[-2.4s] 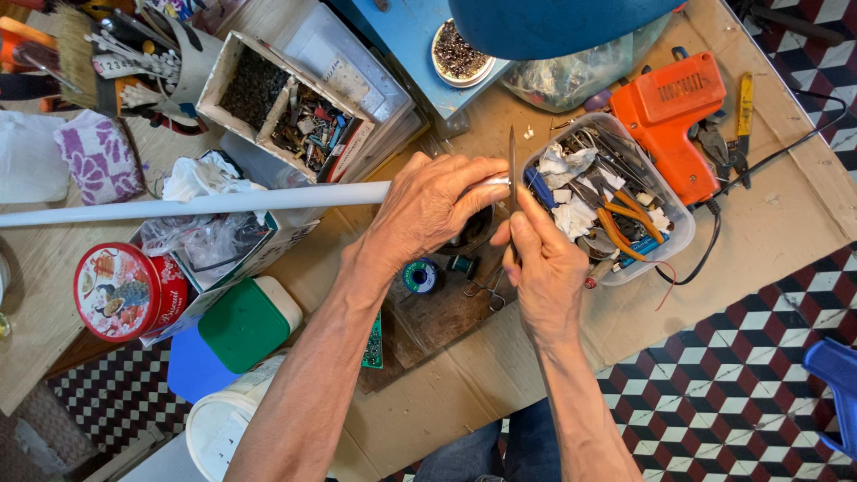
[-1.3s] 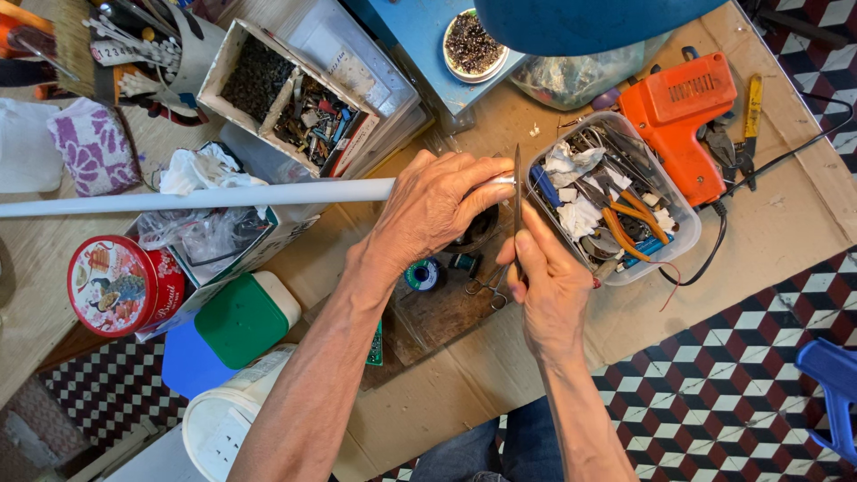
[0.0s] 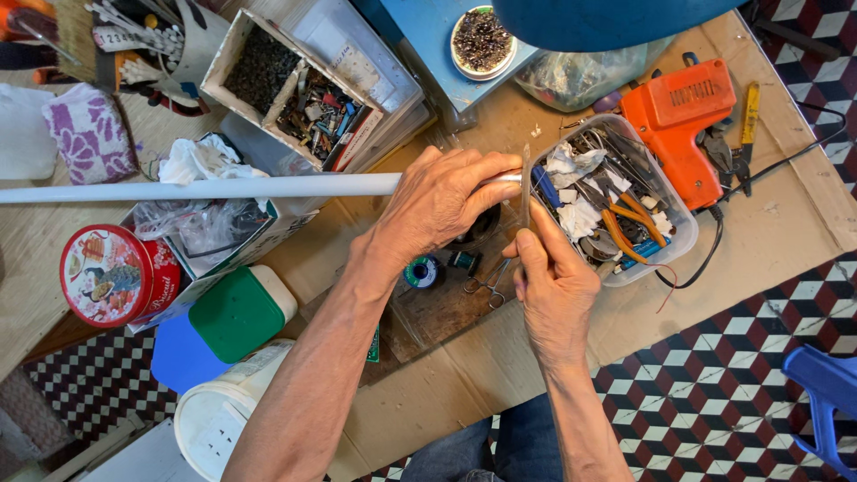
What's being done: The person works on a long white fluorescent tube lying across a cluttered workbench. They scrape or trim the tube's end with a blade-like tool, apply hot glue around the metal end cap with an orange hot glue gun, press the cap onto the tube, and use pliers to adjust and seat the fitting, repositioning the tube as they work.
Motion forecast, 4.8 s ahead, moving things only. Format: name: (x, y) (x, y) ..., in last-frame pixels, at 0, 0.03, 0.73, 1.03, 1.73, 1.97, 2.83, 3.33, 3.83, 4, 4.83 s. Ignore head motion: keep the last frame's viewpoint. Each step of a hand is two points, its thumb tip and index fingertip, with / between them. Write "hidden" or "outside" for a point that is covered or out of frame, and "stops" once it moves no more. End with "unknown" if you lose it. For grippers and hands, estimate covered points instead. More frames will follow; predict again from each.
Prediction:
thin metal blade tool: (525, 201) (525, 199) (525, 187) (530, 193) (530, 186) (528, 175) (528, 197) (526, 194) (524, 195) (524, 203) (530, 184)
right hand: (521, 240)/(529, 203) (522, 240)/(529, 203) (525, 224)/(527, 189) (530, 236)/(534, 201) (528, 223)/(532, 190) (524, 216)/(529, 181) (528, 233)/(533, 195) (532, 229)/(528, 194) (530, 232)/(528, 198) (529, 233)/(527, 199) (539, 221)/(535, 187)

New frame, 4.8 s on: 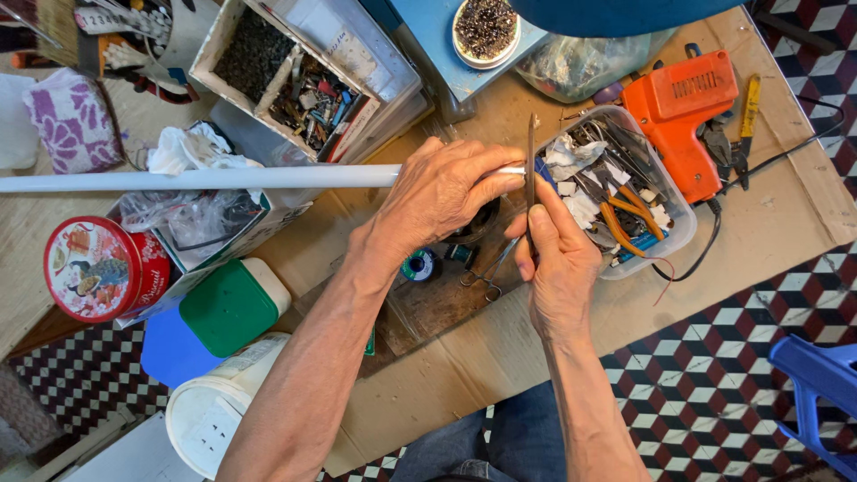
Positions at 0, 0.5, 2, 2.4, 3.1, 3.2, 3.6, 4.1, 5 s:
orange gun-shaped heating tool: (679, 110) (679, 110) (688, 107) (763, 94) (722, 57) (688, 53) (657, 67) (655, 75) (656, 76)
left hand: (518, 183)/(521, 154) (524, 296)/(521, 283) (559, 122)/(552, 120) (567, 127)/(560, 126) (567, 215)/(564, 211) (570, 217)/(566, 215) (568, 224)/(566, 220) (562, 228)/(561, 224) (552, 229)/(555, 226)
right hand: (540, 215)/(535, 180) (605, 254)/(630, 224) (643, 143)/(666, 121) (736, 156)/(736, 153) (635, 101)/(637, 98) (612, 95)/(617, 89) (602, 122)/(611, 125) (615, 132)/(618, 116) (620, 139)/(603, 119)

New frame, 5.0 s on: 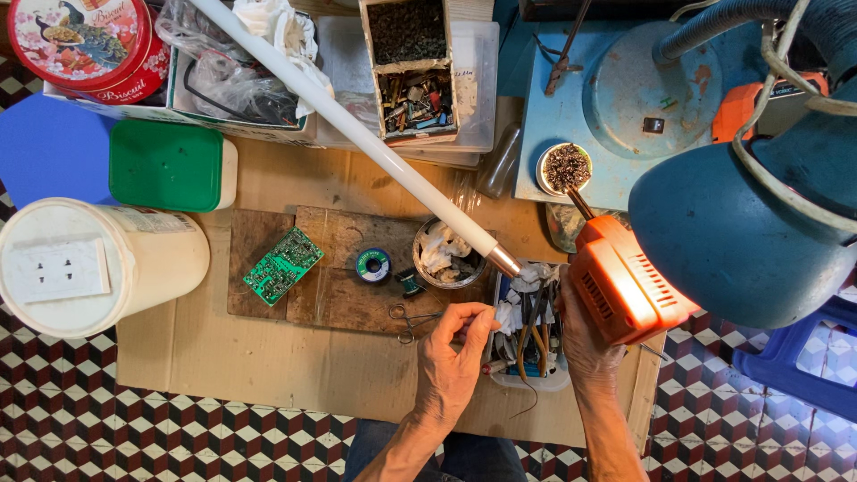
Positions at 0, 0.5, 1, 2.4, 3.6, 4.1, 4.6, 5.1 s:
orange gun-shaped heating tool: (625, 281) (634, 290) (654, 319) (637, 402) (631, 398) (632, 398) (654, 408) (653, 447)
metal ring-handled forceps: (415, 320) (415, 320) (415, 320) (415, 320) (415, 320) (415, 320) (415, 320) (447, 318)
left hand: (489, 317)/(489, 316) (488, 318)/(488, 314) (494, 317)/(492, 315) (504, 319)/(501, 316) (501, 311)/(499, 309) (483, 308)/(484, 304) (413, 328)/(409, 319) (448, 317)/(442, 308)
right hand: (566, 292)/(567, 272) (567, 285)/(579, 269) (586, 314)/(588, 308) (567, 400)/(573, 386) (558, 397)/(560, 398) (559, 397)/(566, 387) (584, 403)/(578, 399) (582, 424)/(573, 421)

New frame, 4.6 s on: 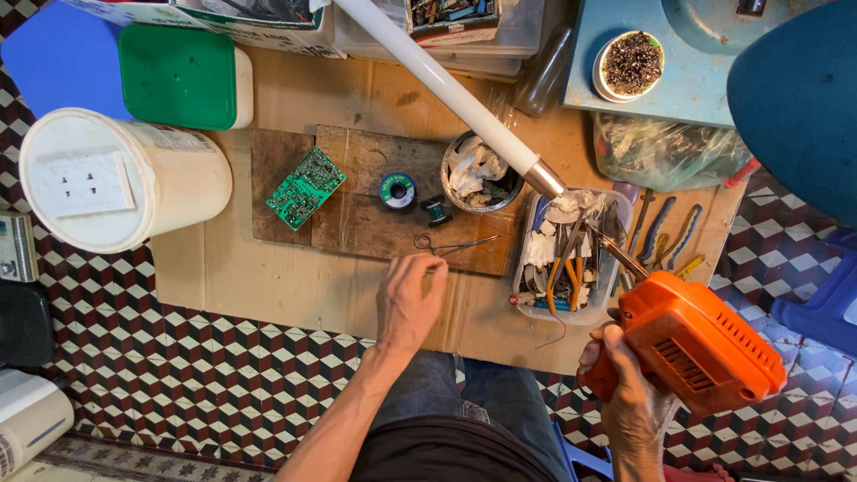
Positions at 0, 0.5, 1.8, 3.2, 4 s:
orange gun-shaped heating tool: (690, 344) (684, 381) (632, 325) (633, 356) (630, 356)
metal ring-handled forceps: (447, 248) (478, 253) (503, 312) (534, 276) (508, 256)
left hand: (438, 257)/(435, 247) (475, 246)/(469, 237) (507, 281)/(513, 272) (529, 242)/(533, 238) (519, 236)/(527, 222)
right hand: (613, 336)/(606, 332) (609, 355)/(599, 353) (579, 304)/(571, 286) (567, 330)/(589, 310) (563, 328)/(584, 310)

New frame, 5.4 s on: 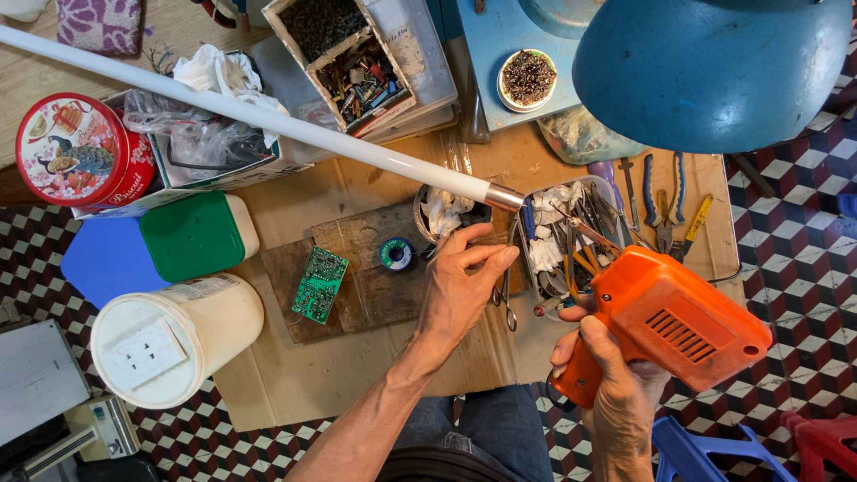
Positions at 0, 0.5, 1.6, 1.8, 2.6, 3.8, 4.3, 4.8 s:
metal ring-handled forceps: (506, 283) (494, 303) (522, 278) stops
left hand: (511, 255)/(506, 248) (509, 272)/(506, 263) (522, 248)/(528, 245) stops

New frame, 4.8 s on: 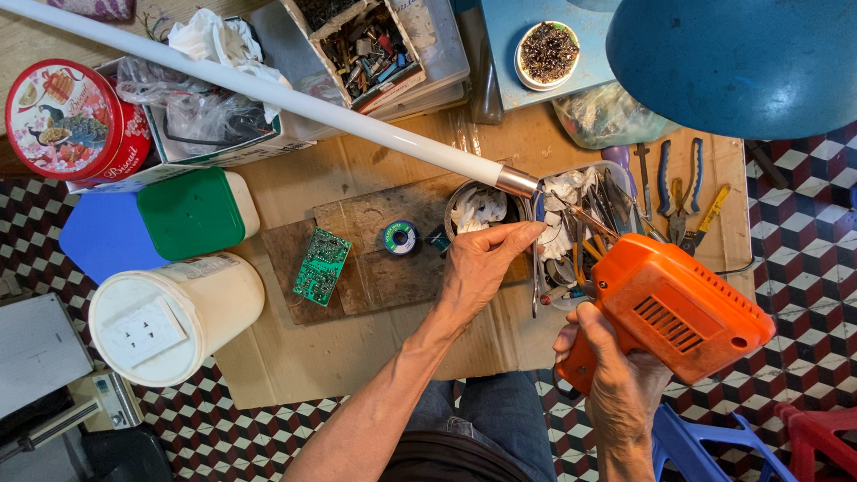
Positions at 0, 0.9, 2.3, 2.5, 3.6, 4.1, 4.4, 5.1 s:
orange gun-shaped heating tool: (669, 311) (668, 312) (659, 308) (658, 306) (653, 302) stops
right hand: (586, 311)/(606, 291) (587, 313)/(605, 291) (574, 308)/(595, 291) (574, 307)/(595, 291) (571, 303)/(586, 295) (569, 298)/(584, 290) stops

